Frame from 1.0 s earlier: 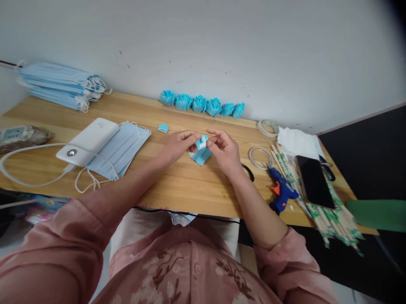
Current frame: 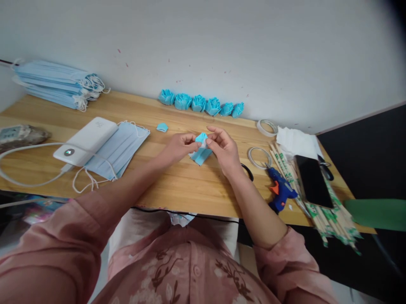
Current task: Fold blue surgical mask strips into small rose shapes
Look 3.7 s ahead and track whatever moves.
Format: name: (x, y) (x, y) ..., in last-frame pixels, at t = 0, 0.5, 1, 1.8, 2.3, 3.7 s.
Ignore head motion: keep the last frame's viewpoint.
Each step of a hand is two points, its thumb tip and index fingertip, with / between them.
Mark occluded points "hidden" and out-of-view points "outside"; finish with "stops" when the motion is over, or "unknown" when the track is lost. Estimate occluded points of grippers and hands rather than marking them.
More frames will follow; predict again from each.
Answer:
folded blue mask petal: (201, 140) (204, 139) (205, 143) (207, 140) (195, 132) (155, 117)
left hand: (201, 145)/(194, 149) (200, 139)/(195, 144) (204, 142)/(199, 144) (204, 145)/(198, 143) (186, 130)/(186, 135) (180, 134)/(184, 122)
right hand: (205, 140)/(207, 129) (208, 138)/(208, 129) (209, 137)/(210, 130) (210, 135)/(212, 128) (216, 131)/(215, 128) (200, 153)/(197, 150)

